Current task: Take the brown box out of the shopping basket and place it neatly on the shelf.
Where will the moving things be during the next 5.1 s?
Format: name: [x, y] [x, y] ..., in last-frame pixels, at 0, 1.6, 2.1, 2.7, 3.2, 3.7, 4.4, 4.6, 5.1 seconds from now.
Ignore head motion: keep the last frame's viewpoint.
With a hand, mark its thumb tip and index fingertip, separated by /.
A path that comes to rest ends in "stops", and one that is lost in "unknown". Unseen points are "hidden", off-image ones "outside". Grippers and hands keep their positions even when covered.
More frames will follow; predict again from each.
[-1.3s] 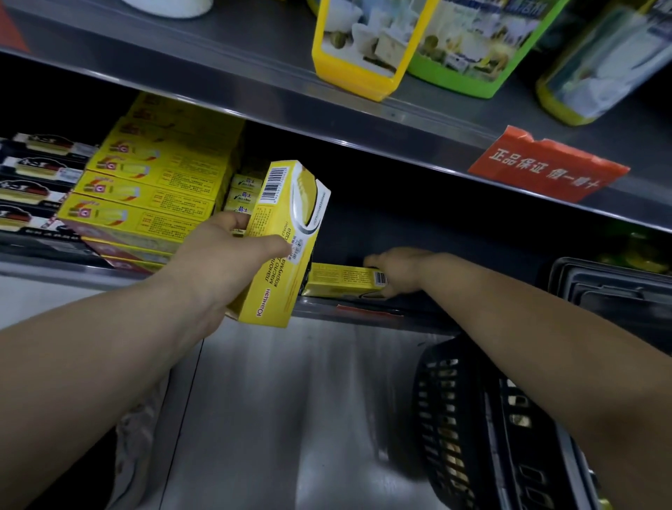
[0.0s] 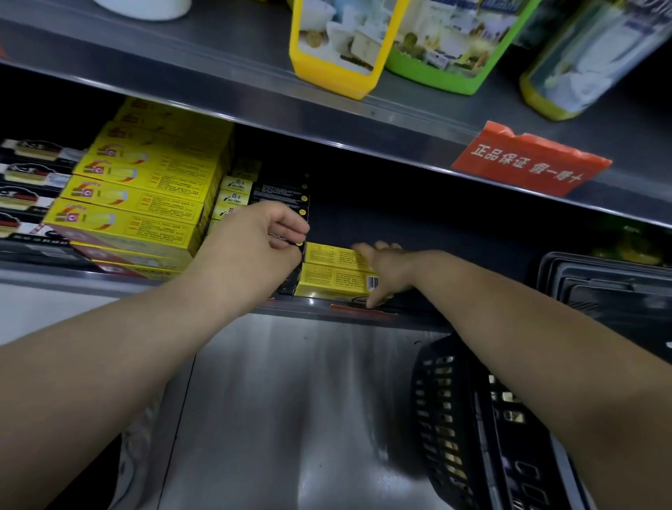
yellow shoe polish box: hidden hidden hidden outside [657, 461] [634, 416] [638, 398] [656, 435] [485, 374]
yellow shoe polish box: hidden [586, 414] [586, 414] [586, 414] [588, 415] [590, 417] outside outside [597, 389]

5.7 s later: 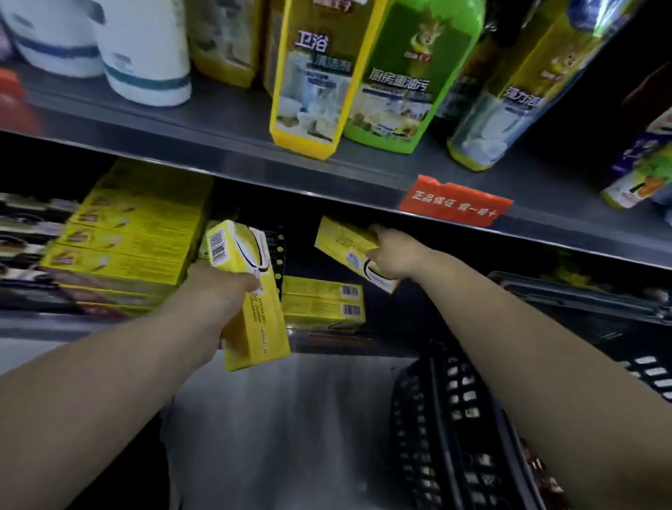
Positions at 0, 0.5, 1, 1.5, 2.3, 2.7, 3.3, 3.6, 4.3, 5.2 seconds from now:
yellow shoe polish box: [249, 294] [237, 281] [276, 307] [358, 260] [317, 254] [324, 256] stops
yellow shoe polish box: [357, 253] [318, 271] [322, 272] stops
yellow shoe polish box: [539, 400] [539, 400] [539, 400] [539, 400] [539, 400] [539, 400] [544, 399] [539, 402] [568, 408] [581, 419]
yellow shoe polish box: [532, 378] [532, 378] [532, 378] [532, 378] [532, 378] [532, 378] [532, 378] [532, 378] hidden [589, 397]
left hand: [258, 280]/[251, 280] [241, 269]/[235, 268] [300, 294]/[286, 269] [295, 289]/[285, 250] [308, 293]/[310, 278] [494, 346]/[490, 319] [595, 404]/[591, 389] [576, 398]/[577, 385] [581, 387]/[562, 388] [587, 397]/[552, 372]
right hand: [366, 252]/[370, 230] [335, 281]/[316, 260] [299, 305]/[273, 246] [369, 262]/[364, 238] [336, 268]/[333, 247] [464, 290]/[456, 281] [523, 415]/[522, 386] [519, 408]/[518, 378] [585, 357]/[562, 371] [592, 368]/[585, 377]

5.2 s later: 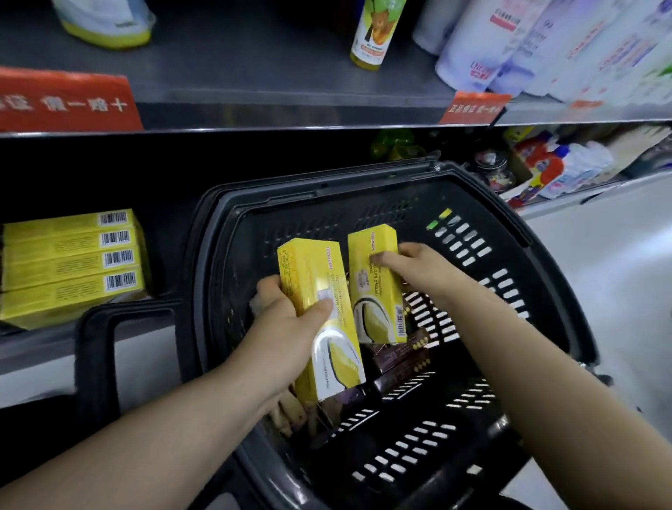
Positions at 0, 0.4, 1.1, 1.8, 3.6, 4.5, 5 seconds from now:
yellow shoe polish box: [320, 319] [264, 297] outside outside [48, 187] [75, 187] [75, 187]
yellow shoe polish box: [376, 284] [362, 268] [104, 230] [75, 204] stops
brown shoe polish box: [374, 340] [374, 340] [374, 340] [374, 340] [374, 340] [374, 340] [398, 316]
left hand: [326, 293]/[298, 278] [268, 256]/[238, 244] outside outside [48, 291]/[39, 278] [319, 340]/[313, 323] [341, 303]/[336, 305]
right hand: [368, 255]/[376, 265] [359, 201]/[346, 224] [78, 219]/[46, 230] [83, 205]/[71, 187] [77, 199]/[91, 190] [352, 306]/[345, 305] [366, 320]/[393, 323]

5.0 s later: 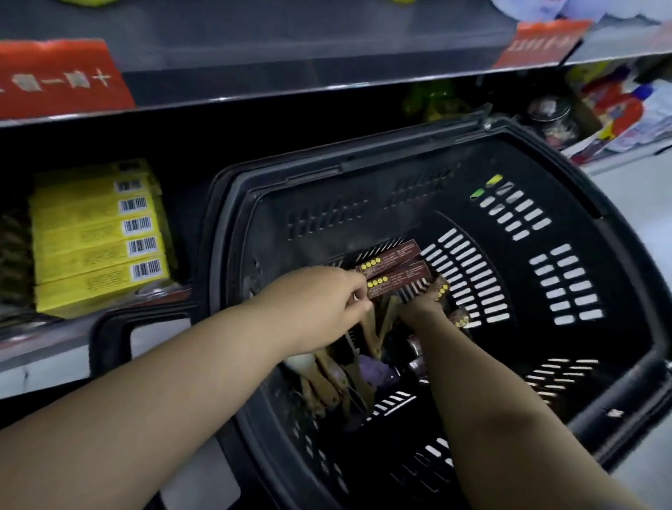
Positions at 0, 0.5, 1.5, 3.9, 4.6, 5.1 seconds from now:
brown shoe polish box: [436, 294] [446, 322] [311, 289] [307, 312] [205, 404] hidden
brown shoe polish box: [454, 321] [454, 321] [416, 340] [351, 289] [313, 283] [41, 312]
brown shoe polish box: [433, 366] [433, 366] [433, 366] [422, 362] [380, 277] [231, 270]
left hand: [376, 295]/[370, 296] [359, 296]/[365, 295] [325, 263]/[324, 256] [368, 296]/[348, 280] [342, 271]/[329, 259] [72, 314]/[149, 281]
right hand: [401, 300]/[430, 302] [432, 300]/[434, 300] [407, 316]/[411, 317] [424, 379]/[391, 349] [426, 343]/[363, 287] [237, 304]/[234, 254]

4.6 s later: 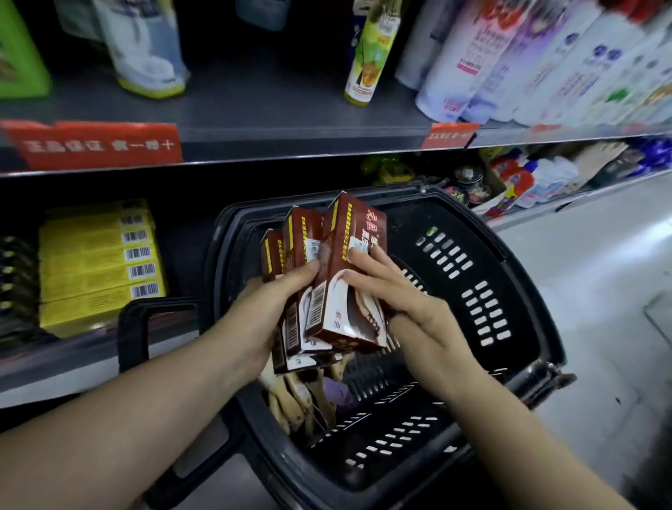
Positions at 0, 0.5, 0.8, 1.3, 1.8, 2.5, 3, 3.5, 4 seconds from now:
brown shoe polish box: [276, 300] [105, 294] [74, 318] [155, 339] [36, 314] [55, 298] [82, 287] [115, 294] [125, 289]
brown shoe polish box: [304, 282] [163, 276] [119, 275] [197, 291] [92, 303] [101, 276] [127, 264] [215, 222] [214, 255]
brown shoe polish box: [350, 271] [253, 263] [211, 262] [242, 243] [201, 254] [207, 276] [204, 276] stops
left hand: [326, 267]/[312, 271] [190, 272]/[202, 272] [121, 254]/[143, 278] [176, 276]/[205, 293] [95, 282]/[56, 310] [102, 258]/[75, 278] [125, 244]/[121, 263] [84, 268]/[98, 282] [98, 259]/[105, 271]
right hand: [379, 312]/[340, 273] [274, 273]/[258, 256] [218, 247]/[209, 257] [233, 226]/[239, 240] [220, 261]/[216, 234] [226, 282]/[197, 265] [135, 271]/[123, 267] [220, 227]/[216, 198] [238, 285]/[225, 239]

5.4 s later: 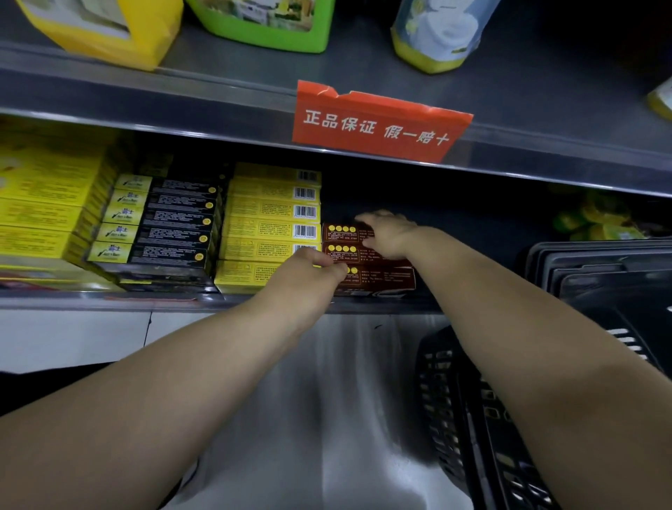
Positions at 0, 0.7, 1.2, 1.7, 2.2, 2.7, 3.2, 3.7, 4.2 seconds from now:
brown shoe polish box: hidden [663, 416] [552, 364] [508, 367] [605, 419] [640, 378] [610, 371] [614, 359] [518, 361]
brown shoe polish box: hidden [628, 380] [628, 380] [628, 380] [566, 358] [535, 347] [521, 346] [592, 397] [603, 380]
left hand: [343, 256]/[338, 257] [639, 388]/[628, 338] [624, 414]/[567, 421] [554, 391]/[518, 377] [594, 380]/[544, 354] [611, 355]/[597, 298] [613, 369]/[562, 314] [582, 322]/[554, 294] [556, 274]/[484, 282]
right hand: [363, 242]/[357, 215] [602, 288]/[599, 282] [517, 365]/[525, 351] [494, 375]/[492, 342] [588, 375]/[550, 362] [497, 372]/[499, 336] [479, 355]/[479, 336] [586, 336]/[565, 343] [564, 311]/[523, 298]

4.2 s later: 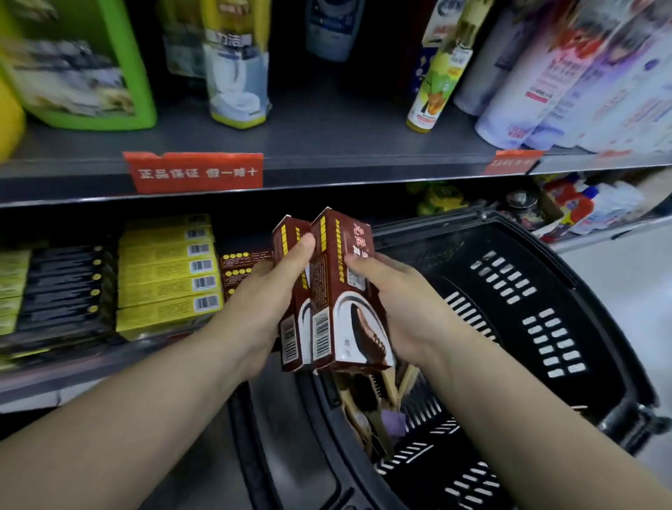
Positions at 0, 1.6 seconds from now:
brown shoe polish box: [294, 292] [176, 277]
brown shoe polish box: [350, 291] [243, 240]
left hand: [320, 239]/[313, 261] [174, 266]/[174, 274]
right hand: [342, 262]/[329, 263] [258, 237]/[242, 228]

